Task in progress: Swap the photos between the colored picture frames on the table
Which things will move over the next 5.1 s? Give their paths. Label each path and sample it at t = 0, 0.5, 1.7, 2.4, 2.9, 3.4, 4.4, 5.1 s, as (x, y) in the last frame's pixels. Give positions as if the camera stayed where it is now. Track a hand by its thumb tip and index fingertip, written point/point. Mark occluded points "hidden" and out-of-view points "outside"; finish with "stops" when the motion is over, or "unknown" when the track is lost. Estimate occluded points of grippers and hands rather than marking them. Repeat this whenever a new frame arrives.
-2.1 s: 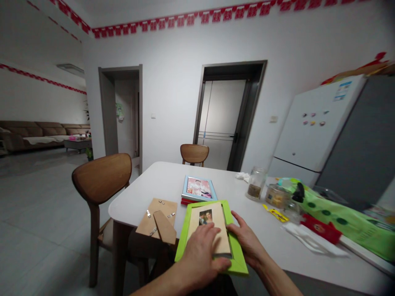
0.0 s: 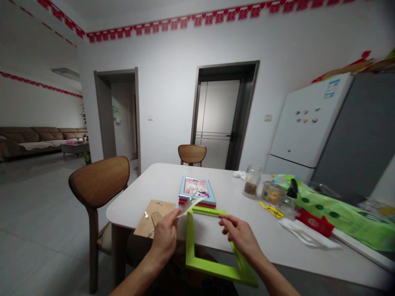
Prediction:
green picture frame: (214, 243) (213, 242) (213, 242) (213, 242) (210, 237) stops
photo of woman in pale gown: (190, 205) (211, 227) (210, 238) (212, 239) hidden hidden hidden hidden
brown backing board with stand: (155, 219) (155, 219) (155, 219) (166, 219) (209, 234) stops
left hand: (176, 221)/(183, 212) (201, 234)/(196, 220) (180, 270)/(186, 239) (157, 239)/(161, 227) (203, 256)/(202, 255) (202, 276)/(203, 254) (200, 273)/(200, 246) (196, 270)/(198, 246)
right hand: (221, 221)/(217, 219) (223, 220)/(217, 214) (215, 222)/(220, 223) (178, 238)/(174, 222) (225, 253)/(217, 244) (213, 266)/(206, 255) (217, 279)/(210, 259) (216, 275)/(202, 258)

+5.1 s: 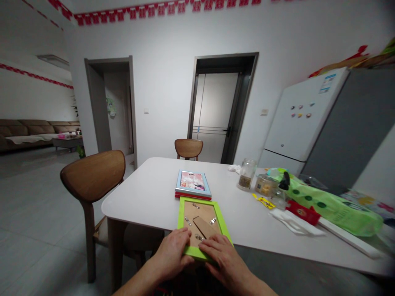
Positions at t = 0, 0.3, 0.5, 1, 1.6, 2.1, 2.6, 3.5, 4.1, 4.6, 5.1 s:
green picture frame: (202, 227) (203, 226) (203, 227) (204, 229) (201, 227) (201, 227) (202, 231) (202, 232) (221, 200) (253, 211) (247, 212)
left hand: (191, 259)/(193, 237) (191, 260)/(193, 239) (192, 261)/(193, 239) (192, 260)/(193, 240) (191, 262)/(193, 240) (192, 261)/(193, 241) (192, 265)/(194, 241) (194, 269)/(194, 241) (222, 221)/(219, 207) (238, 227)/(237, 212) (231, 232)/(229, 220)
right hand: (210, 263)/(197, 248) (203, 263)/(198, 244) (206, 265)/(202, 253) (215, 223)/(213, 222) (198, 223)/(194, 221) (190, 227)/(187, 229) (196, 205)/(198, 208) (198, 199)/(200, 205) (224, 220)/(212, 221) (272, 212)/(270, 208) (262, 213)/(259, 211)

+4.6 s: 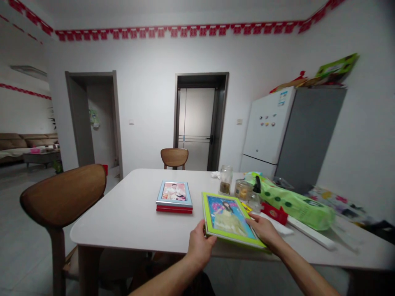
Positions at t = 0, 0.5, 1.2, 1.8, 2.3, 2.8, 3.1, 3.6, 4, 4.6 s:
photo of woman in pale gown: (228, 218) (224, 220) (222, 224) stops
light blue picture frame: (174, 193) (174, 193) (174, 197) (167, 231) (175, 244) stops
brown backing board with stand: hidden hidden hidden (155, 229) (167, 243) (170, 244) (168, 245) (168, 243) (168, 245) (164, 243)
left hand: (215, 238)/(213, 222) (210, 244)/(209, 231) unknown
right hand: (247, 218)/(246, 213) (240, 220)/(238, 218) (173, 214)/(173, 210) (195, 212)/(189, 207) (194, 242)/(191, 235) (191, 232)/(188, 235) (181, 231)/(179, 230) (163, 230)/(164, 232) (171, 220)/(171, 219) (177, 267)/(171, 264)

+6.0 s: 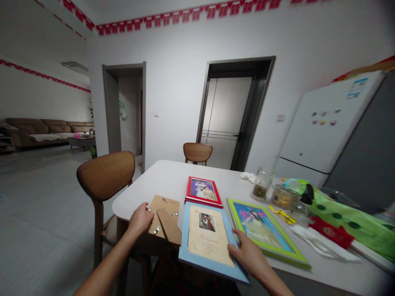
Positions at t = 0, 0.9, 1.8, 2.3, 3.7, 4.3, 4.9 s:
light blue picture frame: (209, 237) (216, 239) (214, 238) (219, 224) stops
pink portrait photo: (208, 234) (180, 220) (179, 215) (208, 222) (207, 232) hidden hidden
brown backing board with stand: (162, 218) (158, 217) (158, 217) (158, 217) (159, 217) (191, 211) (216, 230)
left hand: (154, 213)/(153, 206) (168, 223)/(168, 210) (179, 230)/(188, 218) (196, 222)/(196, 216) (165, 250)/(173, 221) (202, 230)/(208, 220) (210, 259)/(211, 249)
right hand: (232, 244)/(233, 230) (235, 239)/(236, 229) (235, 239)/(234, 229) (224, 223)/(218, 216) (213, 228)/(210, 226) (206, 233)/(202, 219) unknown

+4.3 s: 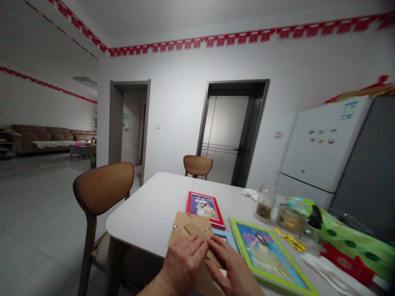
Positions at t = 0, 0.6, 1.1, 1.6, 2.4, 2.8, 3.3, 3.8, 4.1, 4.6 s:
light blue picture frame: (221, 247) (221, 247) (216, 262) (218, 261) (217, 263) (218, 266) (218, 268) (217, 270) stops
brown backing board with stand: (191, 236) (218, 259) (214, 260) (215, 259) (214, 259) (215, 261) stops
left hand: (203, 257)/(210, 244) (212, 294)/(213, 280) outside/(208, 273) outside/(206, 290) outside/(202, 293) outside/(202, 291) outside/(200, 293) outside/(200, 292) outside/(200, 293) outside/(201, 288)

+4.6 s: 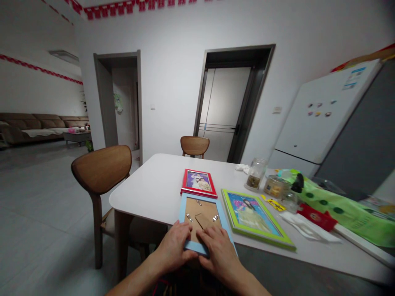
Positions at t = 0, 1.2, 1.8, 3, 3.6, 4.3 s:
left hand: (196, 257)/(193, 240) (197, 257)/(194, 237) (196, 258)/(194, 237) (195, 261)/(192, 242) (197, 262)/(194, 236) (216, 261)/(218, 237)
right hand: (199, 256)/(196, 236) (217, 220)/(216, 224) (200, 219)/(195, 216) (194, 209)/(191, 209) (197, 201)/(200, 200) (214, 197)/(211, 199)

